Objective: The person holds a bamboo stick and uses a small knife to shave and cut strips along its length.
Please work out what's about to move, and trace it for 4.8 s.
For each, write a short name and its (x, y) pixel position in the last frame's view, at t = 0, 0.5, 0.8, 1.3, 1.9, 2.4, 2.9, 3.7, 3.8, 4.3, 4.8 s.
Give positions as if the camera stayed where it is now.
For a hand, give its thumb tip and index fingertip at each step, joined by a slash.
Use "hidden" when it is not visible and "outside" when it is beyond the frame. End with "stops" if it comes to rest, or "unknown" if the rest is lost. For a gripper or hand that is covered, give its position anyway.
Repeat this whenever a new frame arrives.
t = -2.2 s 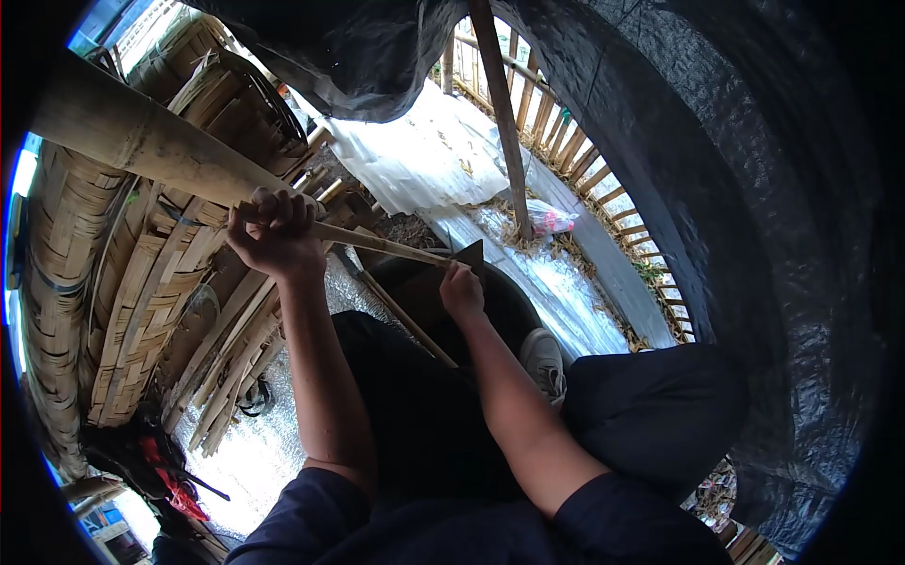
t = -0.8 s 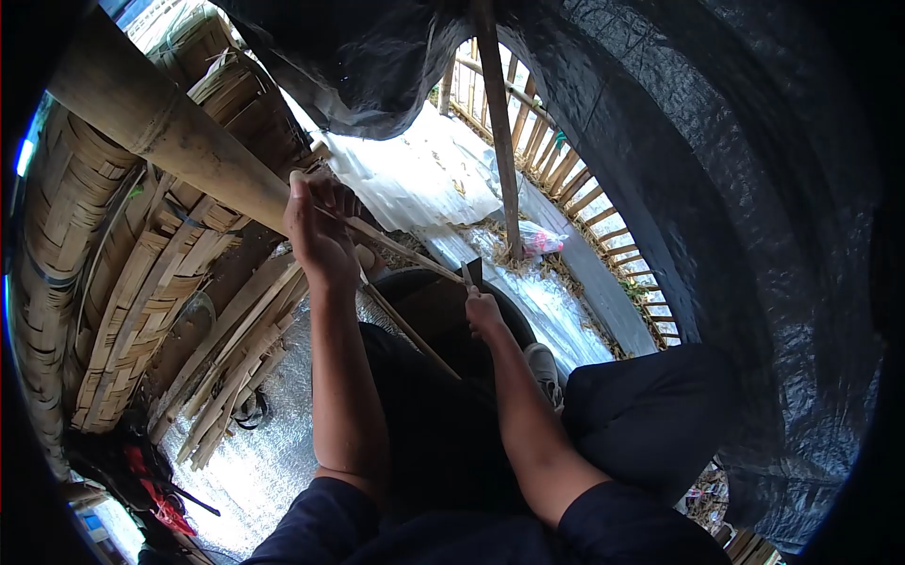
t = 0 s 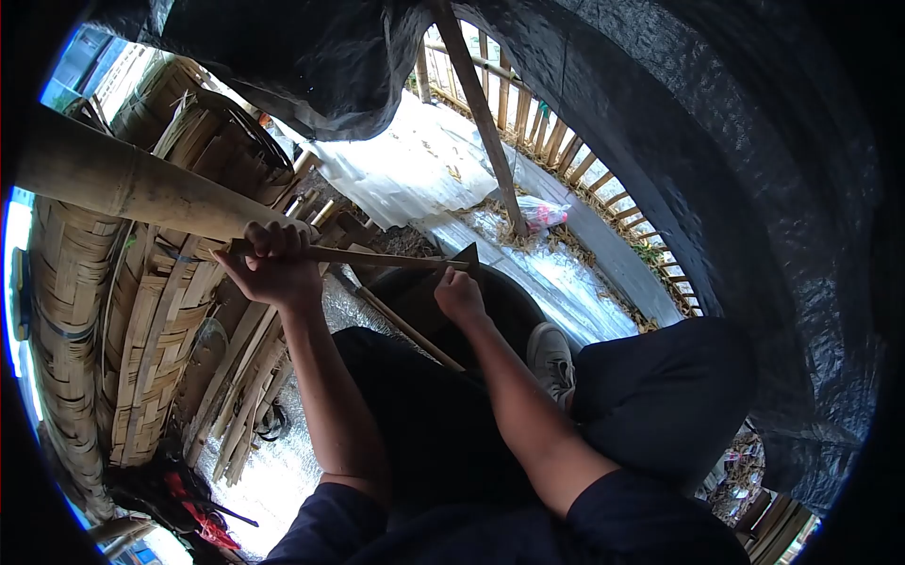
thin bamboo stick: (346, 257) (349, 254) (351, 246) (327, 251) (305, 266) (300, 266) (319, 280) (334, 270) (333, 267) (333, 273) (342, 273)
small knife: (450, 270) (458, 270) (462, 270) (427, 261) (369, 245) (340, 247) (369, 255) (376, 273) (371, 277) (367, 281) (373, 274)
left hand: (214, 255)/(262, 249) (219, 244)/(266, 247) (230, 225)/(280, 233) (223, 231)/(264, 242) (219, 237)/(258, 252) (222, 239)/(259, 253) (245, 243)/(287, 265) (228, 248)/(287, 263) (225, 249)/(285, 262) (226, 251)/(276, 271) (235, 250)/(292, 274)
right hand: (448, 264)/(448, 281) (426, 257)/(429, 276) (461, 264)/(461, 282) (438, 260)/(442, 278) (382, 252)/(389, 275) (352, 271)/(364, 281) (367, 261)/(386, 276) (372, 283)/(385, 302) (372, 287)/(384, 316) (365, 289)/(382, 311) (381, 299)/(396, 317)

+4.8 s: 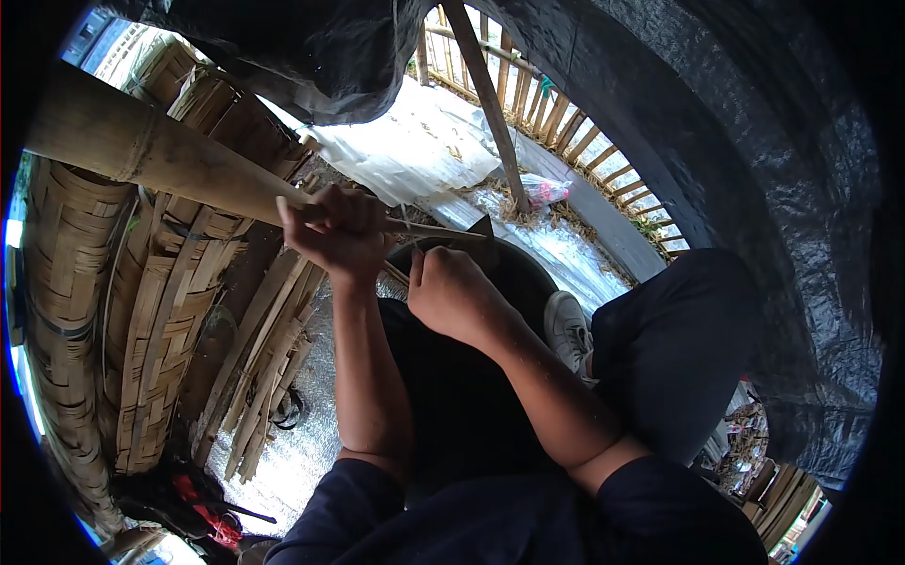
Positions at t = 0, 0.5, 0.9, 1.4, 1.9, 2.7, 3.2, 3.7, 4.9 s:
thin bamboo stick: (393, 226) (392, 227) (399, 222) (386, 221) (379, 220) (377, 215) (388, 212) (383, 212) (410, 168)
small knife: (412, 234) (415, 230) (427, 233) (434, 237) (427, 240) (420, 236) (436, 238) (435, 238) (464, 220)
left hand: (275, 204)/(336, 230) (278, 198)/(338, 225) (282, 193)/(345, 220) (283, 182)/(334, 212) (278, 181)/(333, 203) (259, 190)/(309, 215) (265, 184)/(319, 209) (256, 188)/(307, 214) (374, 162)/(413, 184)
right hand: (422, 258)/(435, 278) (422, 260)/(441, 275) (439, 269)/(453, 278) (436, 254)/(449, 266) (432, 243)/(446, 263) (437, 261)/(439, 263) (441, 254)/(449, 261) (437, 245)/(445, 256) (480, 236)/(482, 243)

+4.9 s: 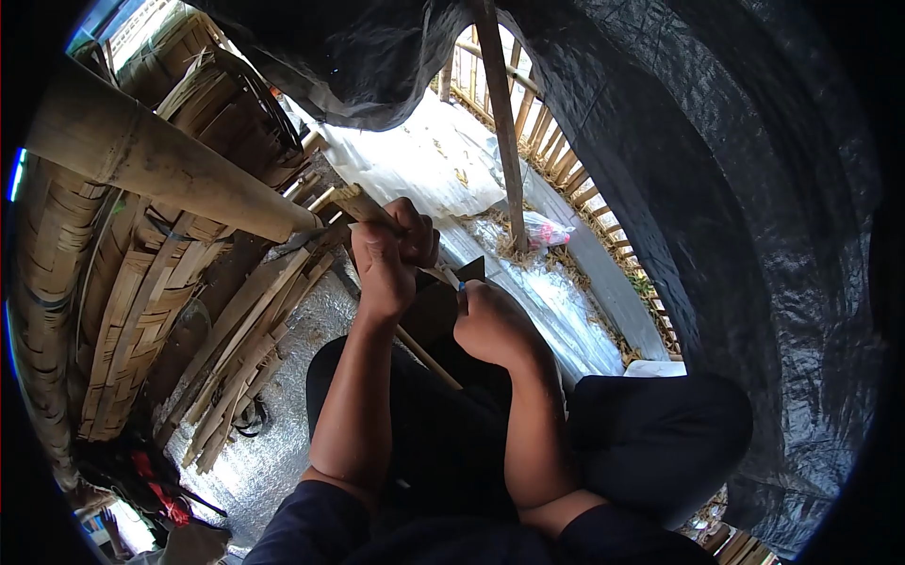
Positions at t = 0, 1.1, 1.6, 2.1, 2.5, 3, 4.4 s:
thin bamboo stick: (400, 236) (349, 242) (374, 246) (357, 253) (365, 251) (366, 248) (371, 237)
small knife: (454, 281) (400, 274) (399, 270) (380, 252) (380, 264) (407, 272) (426, 271)
left hand: (358, 230)/(402, 249) (275, 217)/(330, 228) (267, 215)/(328, 223) (240, 222)/(295, 233) (249, 217)/(308, 235) (252, 217)/(309, 233) (280, 203)/(339, 210)
right hand: (467, 302)/(469, 307) (402, 297)/(405, 299) (405, 284)/(410, 290) (390, 287)/(392, 288) (391, 294)/(391, 288) (408, 280)/(410, 287) (426, 284)/(428, 292)

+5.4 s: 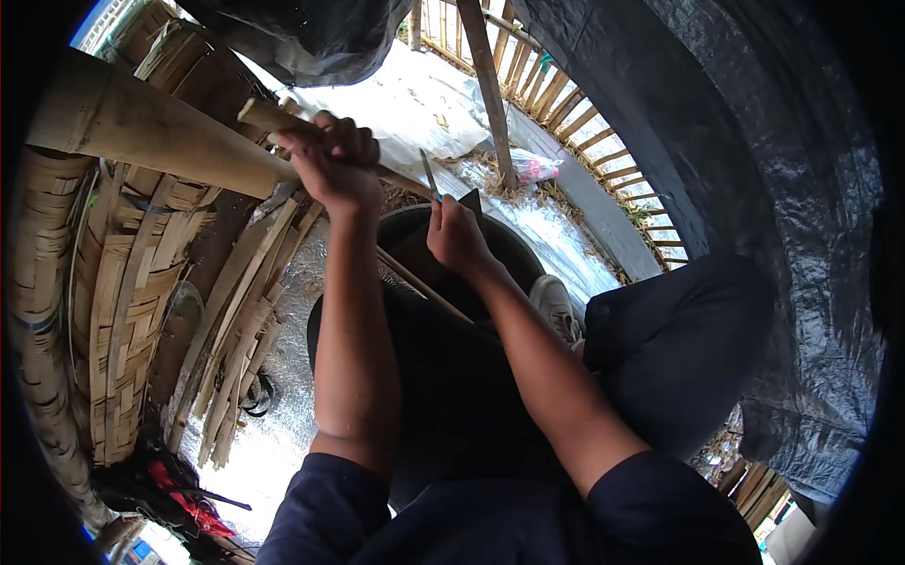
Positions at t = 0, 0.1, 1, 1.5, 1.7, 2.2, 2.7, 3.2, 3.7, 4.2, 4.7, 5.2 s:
thin bamboo stick: (361, 161) (359, 164) (390, 149) (379, 148) (370, 155) (346, 165) (356, 158) (375, 153) (371, 159) (380, 154) (371, 155) (361, 156)
small knife: (431, 182) (449, 194) (454, 191) (437, 185) (449, 192) (446, 193) (438, 190) (457, 206) (453, 195) (450, 204) (472, 214) (455, 204)
left hand: (273, 140)/(334, 146) (258, 140)/(320, 143) (281, 124)/(335, 126) (279, 117)/(339, 121) (272, 125)/(325, 125) (246, 142)/(301, 139) (255, 132)/(307, 133) (266, 121)/(322, 133) (254, 129)/(309, 142) (264, 119)/(319, 137) (257, 126)/(313, 139) (252, 126)/(306, 132)
right hand: (438, 207)/(442, 216) (449, 205)/(452, 214) (452, 207)/(453, 217) (434, 196)/(436, 207) (446, 200)/(450, 210) (444, 203)/(447, 213) (443, 206)/(447, 214) (453, 214)/(459, 220) (459, 212)/(461, 218) (445, 212)/(448, 216) (469, 221)/(472, 229) (458, 211)/(458, 221)

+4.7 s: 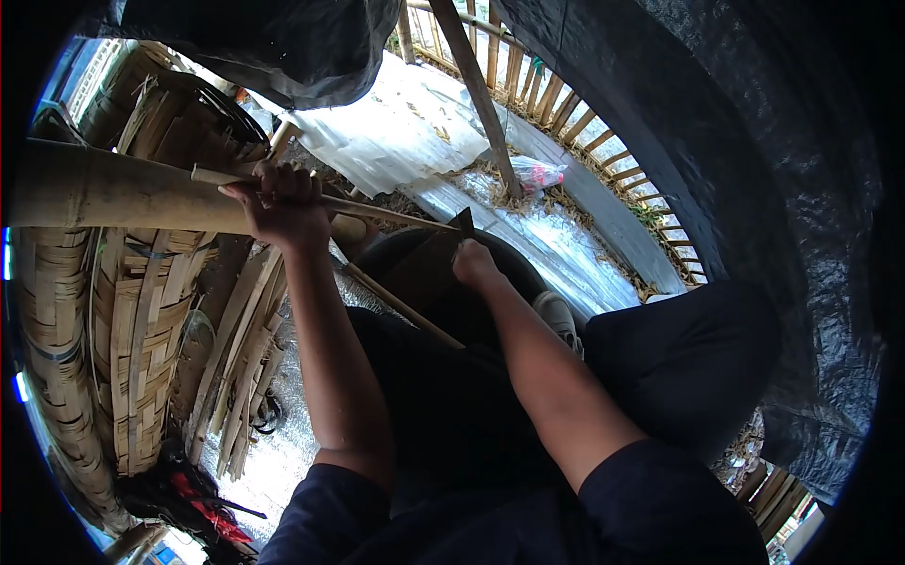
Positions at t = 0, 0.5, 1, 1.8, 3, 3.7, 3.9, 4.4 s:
thin bamboo stick: (328, 202) (318, 205) (310, 211) (325, 203) (317, 209) (322, 206) stops
small knife: (462, 234) (440, 228) (429, 222) (439, 219) (446, 225) (447, 224) (458, 241) (466, 235)
left hand: (220, 190)/(272, 194) (216, 190)/(264, 189) (224, 199)/(263, 190) (245, 182)/(301, 184) stops
right hand: (459, 243)/(464, 250) (442, 235)/(445, 244) (432, 236)/(441, 244) (443, 238)/(454, 239) (459, 251)/(463, 243) (459, 251)/(463, 246) (462, 262)/(468, 257) (470, 250)/(476, 254)

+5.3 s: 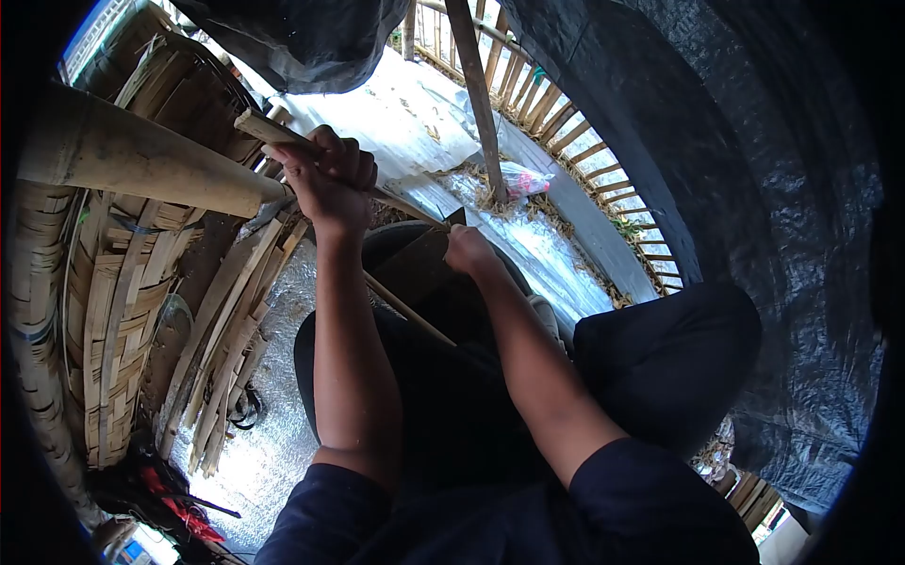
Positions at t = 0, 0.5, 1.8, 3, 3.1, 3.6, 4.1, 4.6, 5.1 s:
thin bamboo stick: (360, 183) (366, 183) (353, 186) (353, 188) (351, 188) (359, 188) (274, 210) (288, 206) (293, 202)
small knife: (445, 222) (448, 224) (442, 221) (447, 225) (457, 246) (461, 242) (464, 247) (473, 251) (503, 248)
right hand: (455, 247)/(456, 242) (455, 245)/(459, 239) (445, 238)/(449, 246) (445, 242)/(449, 247) (454, 253)/(459, 258) (461, 252)/(467, 256) (464, 253)/(469, 256) (469, 254)/(477, 254) (506, 260)/(510, 265)

